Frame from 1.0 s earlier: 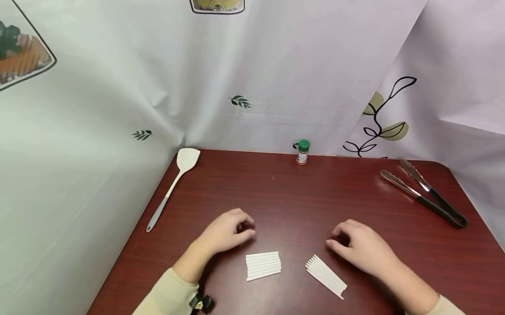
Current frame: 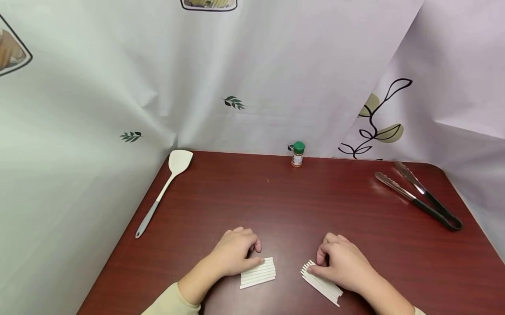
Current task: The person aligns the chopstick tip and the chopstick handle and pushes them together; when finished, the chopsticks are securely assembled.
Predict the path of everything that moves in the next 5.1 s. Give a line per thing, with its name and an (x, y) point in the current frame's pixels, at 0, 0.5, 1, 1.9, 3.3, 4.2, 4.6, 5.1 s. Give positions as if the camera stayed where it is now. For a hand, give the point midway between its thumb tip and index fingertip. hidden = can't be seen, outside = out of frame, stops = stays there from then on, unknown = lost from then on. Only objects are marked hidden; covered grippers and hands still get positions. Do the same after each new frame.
white chopstick handle: (261, 259) (262, 265) (262, 270) (273, 257) (269, 262) stops
white chopstick tip: (321, 271) (318, 268) (317, 276) (313, 256) (304, 264) stops
left hand: (256, 261) (257, 268) (258, 273) (277, 262) (281, 270) (275, 268) (272, 270) (272, 271)
right hand: (313, 274) (313, 276) (315, 283) (297, 258) (292, 270) (290, 271) (290, 273) (289, 275)

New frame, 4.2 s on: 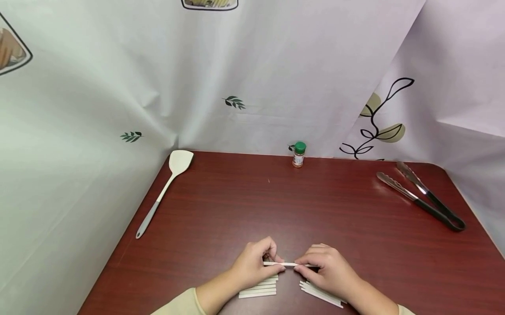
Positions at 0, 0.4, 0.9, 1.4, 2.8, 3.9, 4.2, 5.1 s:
white chopstick handle: (271, 263) (272, 265) (272, 265) (270, 263) (266, 236) (240, 217) (233, 212) (232, 210)
white chopstick tip: (305, 266) (306, 267) (306, 268) (305, 264) (272, 206) (245, 193) (238, 190) (237, 188)
left hand: (277, 268) (273, 270) (273, 272) (277, 268) (263, 247) (238, 226) (229, 221) (228, 220)
right hand: (291, 271) (291, 274) (290, 276) (291, 270) (270, 198) (240, 187) (233, 183) (231, 184)

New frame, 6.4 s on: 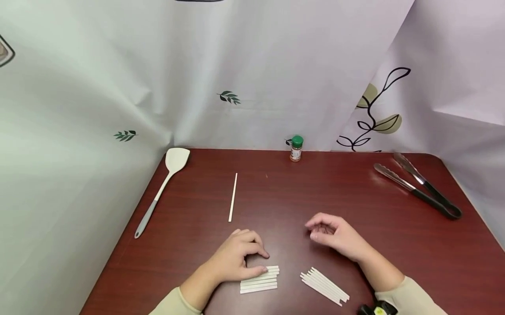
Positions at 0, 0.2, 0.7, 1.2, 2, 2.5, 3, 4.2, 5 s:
white chopstick handle: (267, 268) (267, 268) (262, 268) (265, 269) (265, 258) (264, 252) (269, 254) (275, 266) (276, 269)
white chopstick tip: (331, 282) (331, 282) (325, 278) (319, 275) (318, 276) (312, 256) (313, 258) (308, 270) (308, 272)
left hand: (264, 267) (263, 273) (270, 275) (272, 275) (272, 264) (273, 256) (278, 259) (286, 272) (288, 275)
right hand: (307, 235) (303, 259) (311, 272) (307, 283) (312, 283) (303, 261) (298, 257) (292, 273) (291, 278)

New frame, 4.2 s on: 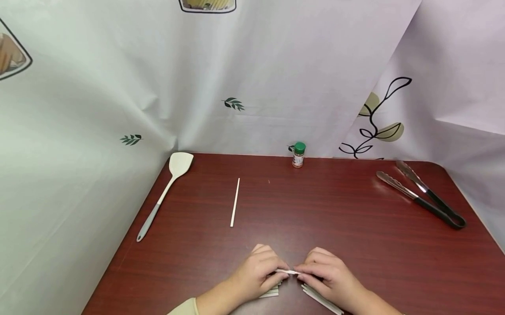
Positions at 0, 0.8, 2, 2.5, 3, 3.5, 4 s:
white chopstick handle: (276, 271) (278, 274) (279, 268) (292, 292) (288, 283) (272, 249) (259, 235)
white chopstick tip: (310, 276) (310, 278) (313, 257) (311, 252) (300, 241) (284, 217) (264, 203)
left hand: (288, 277) (290, 280) (286, 275) (296, 304) (290, 293) (271, 259) (262, 246)
right hand: (294, 279) (293, 283) (308, 257) (312, 245) (298, 236) (281, 214) (260, 202)

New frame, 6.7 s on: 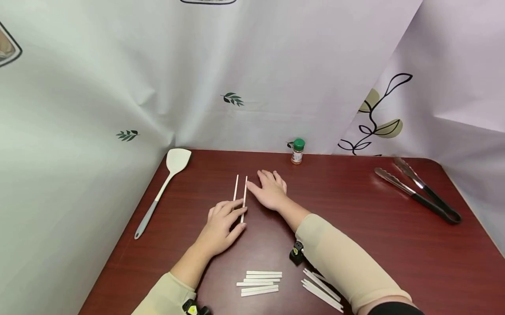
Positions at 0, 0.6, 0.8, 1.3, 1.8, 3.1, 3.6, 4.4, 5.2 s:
white chopstick handle: (264, 272) (264, 272) (264, 272) (270, 274) (269, 275) (278, 258) (277, 256) (276, 257) (276, 262)
white chopstick tip: (333, 284) (333, 284) (333, 284) (333, 284) (325, 285) (313, 261) stops
left hand: (242, 219) (251, 235) (267, 254) (277, 285) (273, 284) (283, 264) (281, 263) (281, 263) (282, 269)
right hand: (248, 178) (301, 222) (309, 242) (324, 288) (322, 294) (294, 263) (294, 265) (296, 264) (295, 268)

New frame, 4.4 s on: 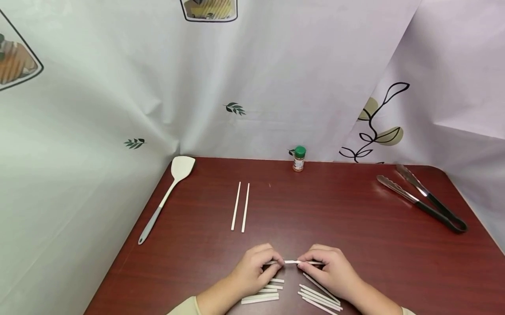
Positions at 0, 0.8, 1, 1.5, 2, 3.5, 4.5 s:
white chopstick handle: (275, 262) (276, 267) (275, 265) (276, 250) (277, 253) (274, 251) (269, 244)
white chopstick tip: (311, 262) (309, 266) (309, 264) (310, 245) (310, 244) (288, 221) (270, 212)
left hand: (280, 269) (282, 275) (281, 272) (271, 253) (272, 260) (273, 263) (270, 259)
right hand: (296, 269) (295, 274) (294, 272) (307, 250) (306, 248) (285, 216) (264, 210)

